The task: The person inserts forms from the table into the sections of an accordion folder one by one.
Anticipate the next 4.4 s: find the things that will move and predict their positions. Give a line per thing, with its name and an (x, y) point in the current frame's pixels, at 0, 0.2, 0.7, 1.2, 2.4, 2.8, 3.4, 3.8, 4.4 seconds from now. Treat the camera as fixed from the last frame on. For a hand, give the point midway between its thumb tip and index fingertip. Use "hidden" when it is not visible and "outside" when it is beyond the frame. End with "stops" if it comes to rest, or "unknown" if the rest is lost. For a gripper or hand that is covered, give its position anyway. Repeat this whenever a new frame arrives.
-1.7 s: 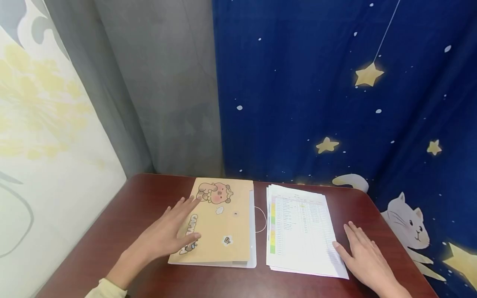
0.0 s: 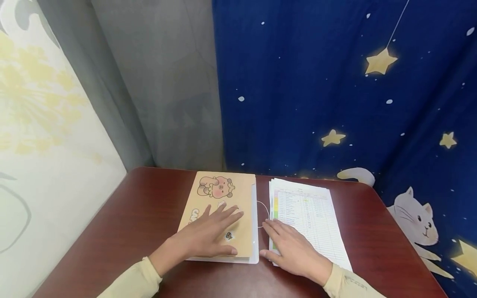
left hand: (235, 233) (238, 236) (245, 245) (245, 249) (233, 225) (221, 214) (204, 212) stops
right hand: (259, 238) (254, 240) (249, 241) (249, 242) (249, 242) (249, 243) (249, 243) (249, 243) (251, 238)

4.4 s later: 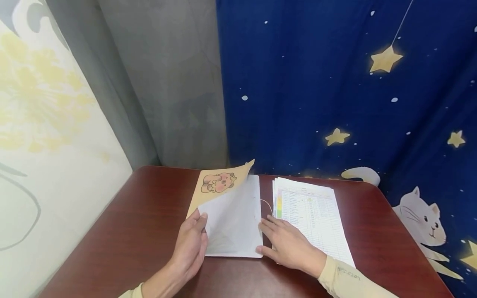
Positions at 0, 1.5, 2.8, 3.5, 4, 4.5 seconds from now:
printed form with yellow-green stripe: (311, 221) (310, 223) (324, 223) (318, 212) (315, 203) (302, 193)
right hand: (255, 237) (336, 229) (345, 222) (341, 212) (335, 207) (321, 201)

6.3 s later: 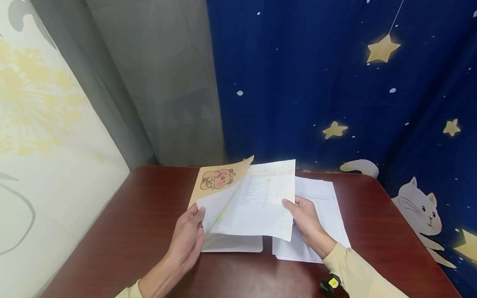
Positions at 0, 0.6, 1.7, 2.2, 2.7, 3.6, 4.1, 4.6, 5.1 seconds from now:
printed form with yellow-green stripe: (256, 199) (257, 199) (246, 200) (241, 202) (241, 201) (234, 207) (234, 204) (230, 207) (230, 208)
right hand: (278, 199) (279, 200) (265, 195) (256, 195) (256, 191) (242, 195) (245, 193) (238, 194) (237, 195)

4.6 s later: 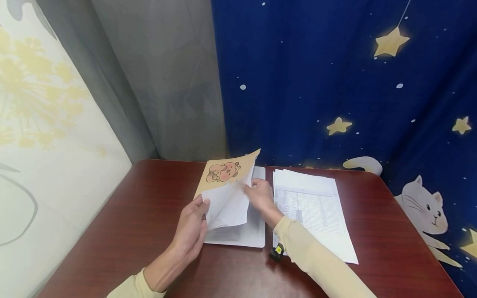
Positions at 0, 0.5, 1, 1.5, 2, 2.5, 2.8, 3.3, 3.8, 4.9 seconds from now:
right hand: (239, 189) (239, 190) (248, 185) (255, 206) (283, 234) (320, 231) (337, 236) (341, 243) (343, 243) (353, 231)

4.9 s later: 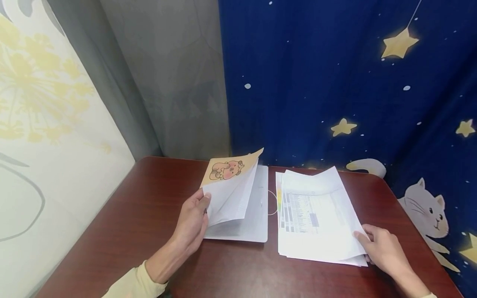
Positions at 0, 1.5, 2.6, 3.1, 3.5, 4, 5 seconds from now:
printed form with gray table: (322, 215) (300, 207) (280, 192) (274, 188) (269, 191) (260, 193) (253, 196)
right hand: (354, 233) (330, 225) (304, 209) (298, 206) (292, 208) (279, 207) (261, 204)

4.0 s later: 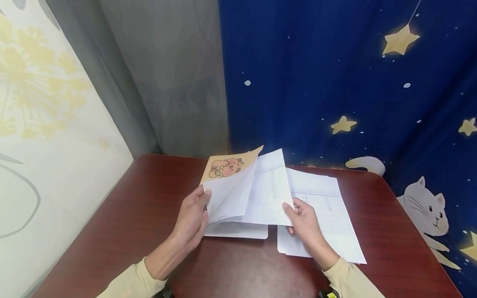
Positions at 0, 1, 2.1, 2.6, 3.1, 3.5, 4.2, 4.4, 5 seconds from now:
printed form with gray table: (260, 190) (253, 193) (241, 198) (239, 199) (238, 200) (239, 200) hidden hidden hidden
right hand: (279, 205) (261, 201) (244, 206) (251, 210) (248, 212) (246, 205) (268, 215) (275, 220) (295, 240)

